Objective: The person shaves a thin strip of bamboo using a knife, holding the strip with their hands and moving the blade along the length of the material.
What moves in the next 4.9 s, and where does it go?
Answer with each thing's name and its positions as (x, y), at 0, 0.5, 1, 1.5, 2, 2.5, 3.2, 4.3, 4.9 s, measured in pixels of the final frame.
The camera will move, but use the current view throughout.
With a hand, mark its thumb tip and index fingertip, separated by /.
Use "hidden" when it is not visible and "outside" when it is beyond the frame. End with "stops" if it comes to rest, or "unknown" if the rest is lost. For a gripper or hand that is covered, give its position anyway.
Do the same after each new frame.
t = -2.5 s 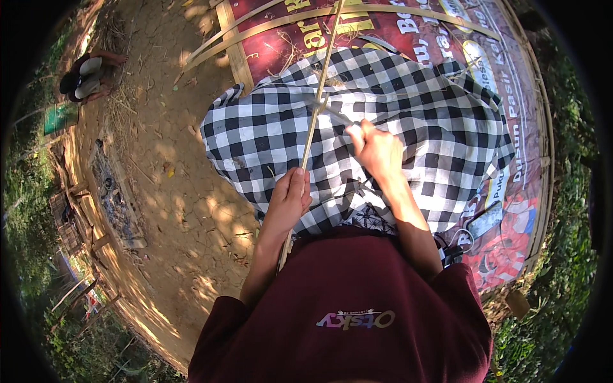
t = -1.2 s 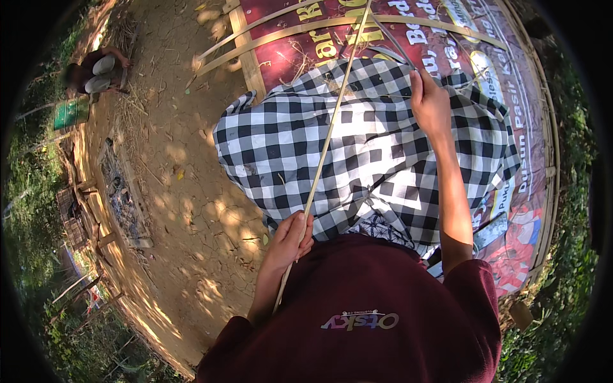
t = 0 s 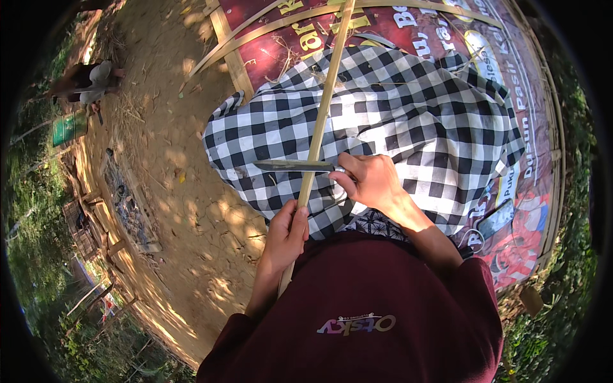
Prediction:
steel-bladed knife: (316, 167) (366, 36) (308, 161) (341, 99) (343, 96) (314, 160) (338, 108) (297, 179) (323, 143)
left hand: (304, 208)/(309, 216) (305, 229)/(310, 237) (298, 206)/(305, 216) (292, 209)/(301, 220) (302, 211)/(306, 221) (302, 215)/(309, 224) (295, 220)/(303, 232) stops
right hand: (336, 173)/(354, 172) (378, 59)/(385, 65) (320, 166)/(338, 157) (351, 117)/(367, 118) (348, 110)/(366, 109) (330, 163)/(349, 158) (353, 122)/(368, 124) (316, 182)/(333, 170) (342, 156)/(361, 152)

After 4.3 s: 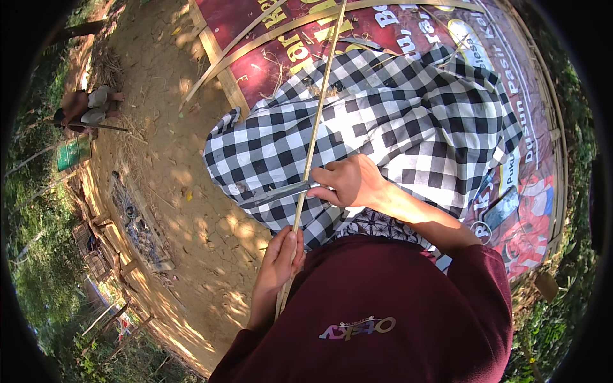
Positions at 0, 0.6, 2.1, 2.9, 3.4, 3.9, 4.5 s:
long pale bamboo strip: (311, 151) (310, 163) (299, 163) (295, 157) (291, 159) (301, 160) (293, 163)
steel-bladed knife: (295, 189) (316, 152) (328, 89) (323, 107) (341, 75) (279, 187) (367, 38)
left hand: (291, 231)/(303, 240) (295, 230)/(306, 242) (273, 233)/(288, 249) (273, 228)/(286, 244) (270, 232)/(285, 249) (272, 232)/(287, 249) (268, 239)/(282, 256)
right hand: (313, 190)/(330, 177) (335, 162)/(354, 156) (341, 107)/(355, 112) (341, 124)/(357, 124) (359, 97)/(373, 104) (296, 185)/(312, 171) (379, 55)/(387, 63)

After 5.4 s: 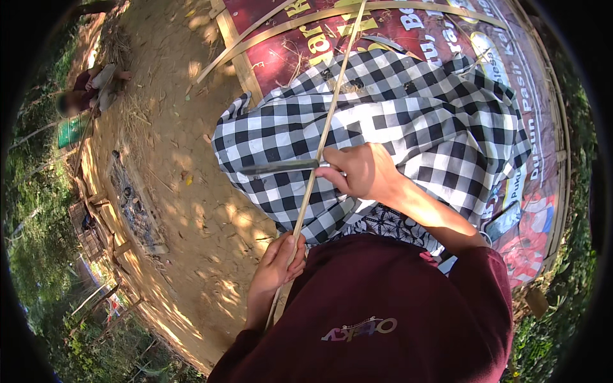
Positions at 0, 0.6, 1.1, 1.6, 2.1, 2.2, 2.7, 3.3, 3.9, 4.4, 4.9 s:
long pale bamboo strip: (320, 151) (325, 147) (323, 148) (328, 143) (331, 138) (333, 145) (333, 141) (316, 143) (307, 142) (306, 141) (255, 139)
steel-bladed knife: (301, 166) (383, 45) (343, 113) (349, 112) (326, 146) (402, 56) (337, 119) (324, 111) (299, 157) (338, 81) (312, 61)
left hand: (290, 233)/(302, 248) (297, 237)/(306, 249) (308, 213)/(312, 226) (309, 216)/(314, 229) (310, 216)/(317, 229) (308, 222)/(315, 235) (306, 221)/(314, 233) (284, 204)/(296, 224) (285, 202)/(298, 219) (272, 199)/(304, 200) (225, 182)/(225, 149)
right hand: (338, 144)/(349, 140) (397, 71)/(404, 80) (345, 136)/(366, 129) (360, 127)/(370, 140) (349, 131)/(371, 129) (392, 72)/(410, 83) (355, 129)/(368, 140) (335, 132)/(356, 125) (320, 155)/(340, 144) (348, 92)/(361, 104) (324, 78)/(335, 94)

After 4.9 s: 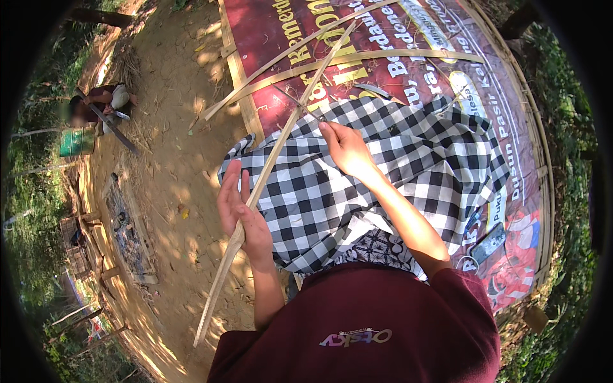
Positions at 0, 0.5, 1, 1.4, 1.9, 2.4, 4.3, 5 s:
long pale bamboo strip: (264, 176) (264, 187) (263, 189) (279, 185) (257, 184) (268, 185) (274, 166) (274, 160)
steel-bladed knife: (310, 112) (301, 119) (270, 174) (363, 85) (332, 119) (348, 90) (355, 93) (363, 85)
left hand: (238, 209)/(238, 182) (195, 258)/(239, 263) (195, 256)/(235, 265) (198, 294)/(236, 291) (143, 300)/(183, 301) (156, 305)/(193, 302) (131, 311)/(168, 310) (127, 312)/(162, 312)
right hand: (320, 128)/(329, 141) (306, 136)/(331, 136) (292, 170)/(310, 169) (369, 94)/(377, 105) (347, 129)/(356, 147) (360, 97)/(374, 106) (366, 98)/(372, 105) (373, 90)/(380, 101)

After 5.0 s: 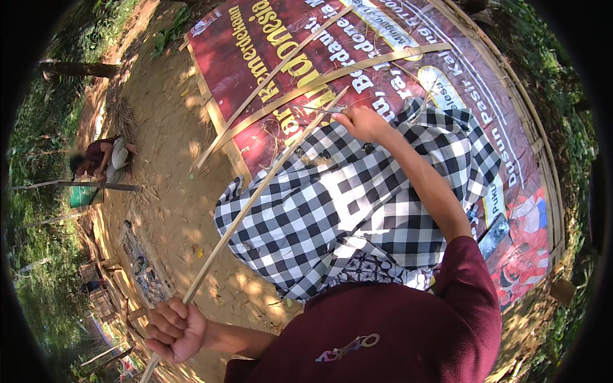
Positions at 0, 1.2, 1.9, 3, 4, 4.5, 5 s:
long pale bamboo strip: (243, 213) (224, 239) hidden (233, 242) (235, 239) (238, 240) (237, 244)
steel-bladed knife: (328, 111) (261, 187) (263, 199) (259, 218) (298, 150) (296, 146) (277, 186)
left hand: (143, 342)/(172, 343) (141, 318)/(175, 331) unknown
right hand: (337, 114)/(348, 122) (275, 194)/(292, 192) (277, 212)/(295, 209) (279, 230)/(294, 234) (307, 157)/(326, 157) (302, 153)/(321, 156) (288, 195)/(306, 204)

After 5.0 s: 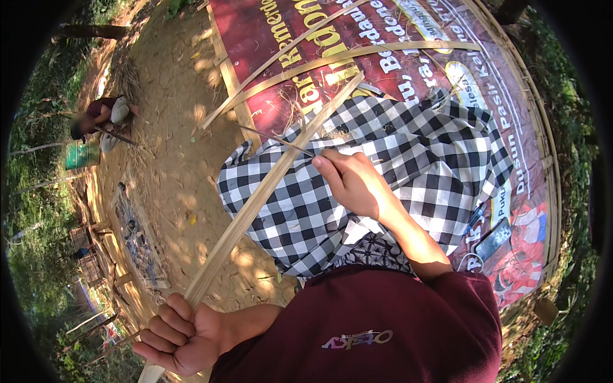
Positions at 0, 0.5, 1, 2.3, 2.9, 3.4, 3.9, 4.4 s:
long pale bamboo strip: (251, 209) (243, 211) (248, 221) (243, 227) (247, 232) (248, 228) (239, 223) (254, 219)
steel-bladed knife: (301, 149) (312, 131) (254, 194) (289, 191) (255, 221) (305, 152) (316, 128) (314, 126)
left hand: (132, 346)/(173, 353) (127, 336)/(167, 342) (157, 319)/(202, 309) (158, 305)/(206, 304) (163, 308)/(210, 303) (166, 308)/(213, 307) (151, 295)/(197, 297) (166, 312)/(213, 307)
right hand: (313, 160)/(328, 173) (323, 139)/(339, 147) (272, 208)/(294, 198) (303, 196)/(325, 191) (274, 235)/(296, 225) (315, 172)/(333, 179) (329, 142)/(343, 149) (329, 130)/(347, 140)

